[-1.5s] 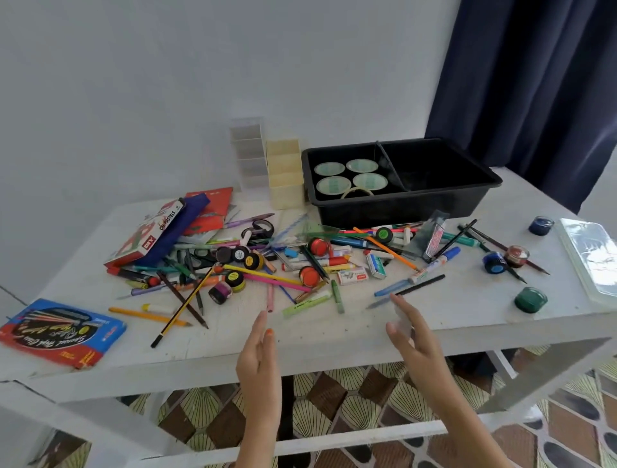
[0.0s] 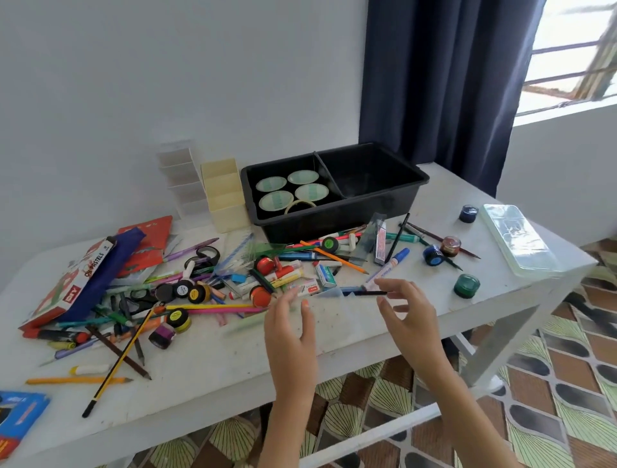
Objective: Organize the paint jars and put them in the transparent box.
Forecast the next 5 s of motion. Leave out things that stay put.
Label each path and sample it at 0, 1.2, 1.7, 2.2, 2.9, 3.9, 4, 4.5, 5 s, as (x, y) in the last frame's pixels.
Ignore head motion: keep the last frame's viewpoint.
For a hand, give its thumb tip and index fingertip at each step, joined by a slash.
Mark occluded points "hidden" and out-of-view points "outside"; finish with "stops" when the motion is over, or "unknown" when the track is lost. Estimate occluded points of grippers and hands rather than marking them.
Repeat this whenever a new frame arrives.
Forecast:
light blue paint jar: (433, 256) (436, 246) (346, 279) (293, 316) (310, 308) (320, 303) stops
teal green paint jar: (467, 286) (474, 278) (400, 275) (337, 298) stops
brown paint jar: (450, 246) (450, 246) (450, 246) (450, 246) (450, 246) (450, 246) (450, 246) (450, 247) (486, 226)
left hand: (306, 302)/(302, 285) (440, 243)/(428, 231) (359, 269)/(341, 268) (307, 311)/(288, 302) (323, 305)/(305, 294) (319, 298)/(305, 280) (329, 286)/(319, 271) (418, 245)/(415, 235) (453, 221)/(448, 213)
right hand: (380, 297)/(374, 281) (463, 287)/(472, 275) (390, 280)/(394, 260) (332, 311)/(328, 288) (348, 330)/(336, 305) (358, 300)/(341, 285) (368, 293)/(352, 283) (451, 245)/(459, 227) (483, 224)/(493, 211)

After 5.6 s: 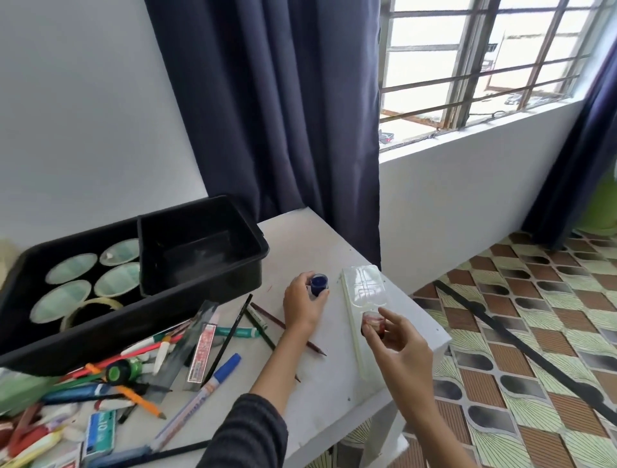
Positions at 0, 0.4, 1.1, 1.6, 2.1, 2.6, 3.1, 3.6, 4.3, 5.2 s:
brown paint jar: (373, 324) (308, 350) outside outside outside outside outside outside outside outside
dark blue paint jar: (317, 285) (269, 323) outside outside outside outside outside outside stops
light green paint jar: (121, 371) (121, 371) (121, 371) (121, 371) (121, 371) (121, 371) (121, 371) (121, 371) hidden (60, 404)
left hand: (328, 291)/(317, 275) (281, 321)/(267, 303) outside outside outside outside outside outside outside outside
right hand: (364, 326)/(375, 305) (299, 349)/(308, 323) outside outside outside outside outside outside (123, 415)/(97, 387) (60, 422)/(56, 378)

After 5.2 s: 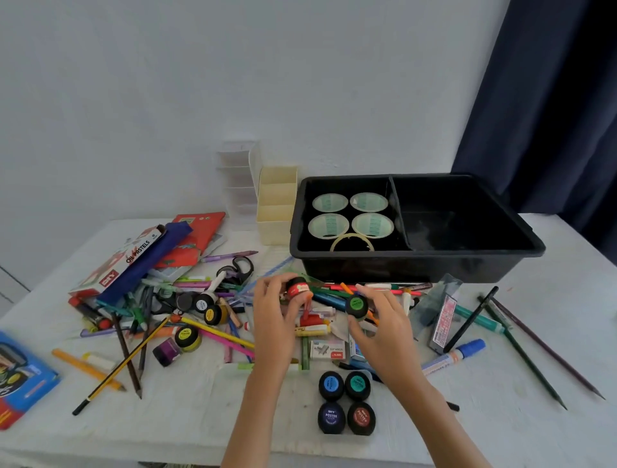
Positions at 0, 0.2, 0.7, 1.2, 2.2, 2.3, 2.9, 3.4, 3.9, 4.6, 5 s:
red paint jar: (297, 289) (287, 298) (243, 369) (259, 395) (252, 402) (252, 402) (252, 402) (252, 402) (252, 402) (252, 402) (256, 396)
light green paint jar: (357, 306) (335, 314) (291, 365) (308, 391) hidden hidden hidden (295, 388) stops
orange paint jar: (274, 341) (274, 341) (274, 341) (274, 341) (274, 341) (274, 343) (279, 341) (302, 361) (308, 410) (294, 421) (283, 425)
left hand: (306, 289)/(299, 275) (297, 298)/(289, 282) (266, 376)/(253, 351) (278, 400)/(275, 375) (238, 358)/(256, 352) (228, 353)/(246, 354) (218, 360)/(233, 365) (234, 371)/(249, 368) (233, 408)/(248, 363) (230, 414)/(251, 374) (211, 399)/(224, 361)
right hand: (348, 318)/(353, 285) (324, 325)/(333, 294) (282, 376)/(290, 348) (304, 411)/(307, 376) (270, 353)/(271, 331) (252, 342)/(253, 325) (259, 343)/(273, 329) (281, 351)/(283, 341) (288, 420)/(292, 393) (286, 402)/(294, 382) (265, 391)/(268, 373)

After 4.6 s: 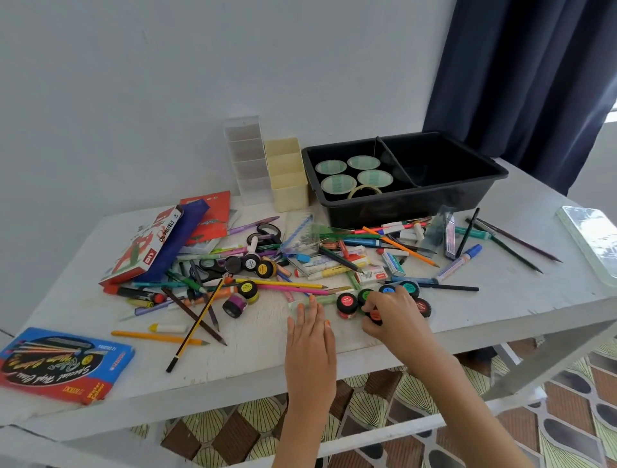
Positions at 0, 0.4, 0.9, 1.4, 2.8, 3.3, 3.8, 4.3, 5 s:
purple paint jar: (234, 305) (234, 305) (238, 305) (242, 305) (350, 319) hidden hidden hidden (349, 322)
lemon yellow paint jar: (248, 290) (248, 290) (248, 290) (248, 290) (248, 290) (248, 290) (248, 290) (249, 292) (279, 289)
golden yellow paint jar: (266, 269) (266, 269) (266, 269) (266, 269) (266, 269) (266, 269) (266, 269) (265, 272) (316, 274)
black and yellow striped pencil: (196, 324) (196, 324) (205, 308) (200, 309) (196, 324) stops
left hand: (329, 320)/(321, 302) (310, 313)/(304, 289) (189, 333)/(190, 312) (203, 332)/(207, 312) (333, 324)/(297, 290) (326, 330)/(294, 290) (276, 298)/(269, 277) (261, 293)/(242, 276) (297, 289)/(282, 274)
right hand: (363, 307)/(361, 296) (347, 301)/(341, 292) (240, 309)/(206, 295) (234, 314)/(228, 293) (339, 314)/(337, 305) (342, 325)/(342, 312) (300, 269)/(305, 272) (271, 272)/(251, 262) (311, 288)/(306, 263)

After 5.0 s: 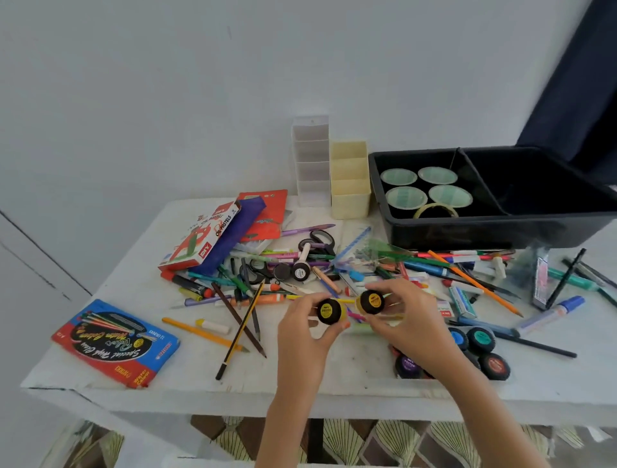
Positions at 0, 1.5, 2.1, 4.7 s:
lemon yellow paint jar: (330, 312) (354, 340) stops
golden yellow paint jar: (372, 302) (379, 342) stops
white paint jar: (301, 272) (301, 272) (303, 272) (376, 364)
black paint jar: (282, 272) (282, 272) (284, 272) (355, 364)
left hand: (351, 317)/(336, 297) (350, 316)/(347, 304) (288, 280)/(283, 258) (353, 370)/(359, 365)
right hand: (365, 317)/(364, 289) (364, 324)/(363, 299) (312, 269)/(293, 253) (372, 366)/(378, 362)

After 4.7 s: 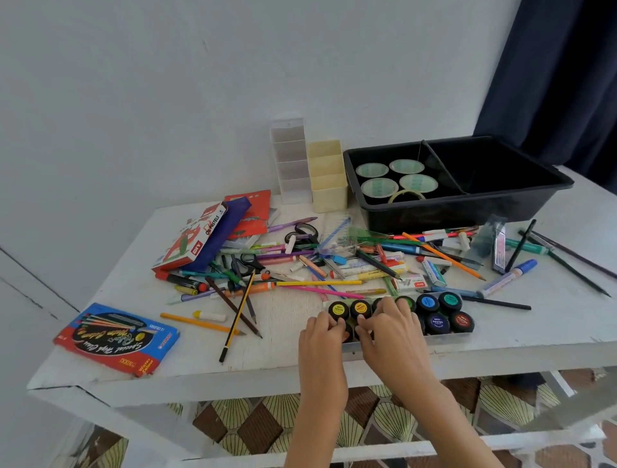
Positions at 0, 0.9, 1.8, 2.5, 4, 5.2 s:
transparent box lid: hidden outside outside (616, 199) (393, 317) (400, 323)
left hand: (340, 340)/(345, 334) (469, 281)/(478, 273) outside (573, 227)/(580, 224) (345, 311)/(325, 298) (394, 353)/(335, 305)
right hand: (357, 334)/(362, 330) (490, 309)/(483, 302) outside outside (459, 313)/(456, 295) (454, 350)/(473, 302)

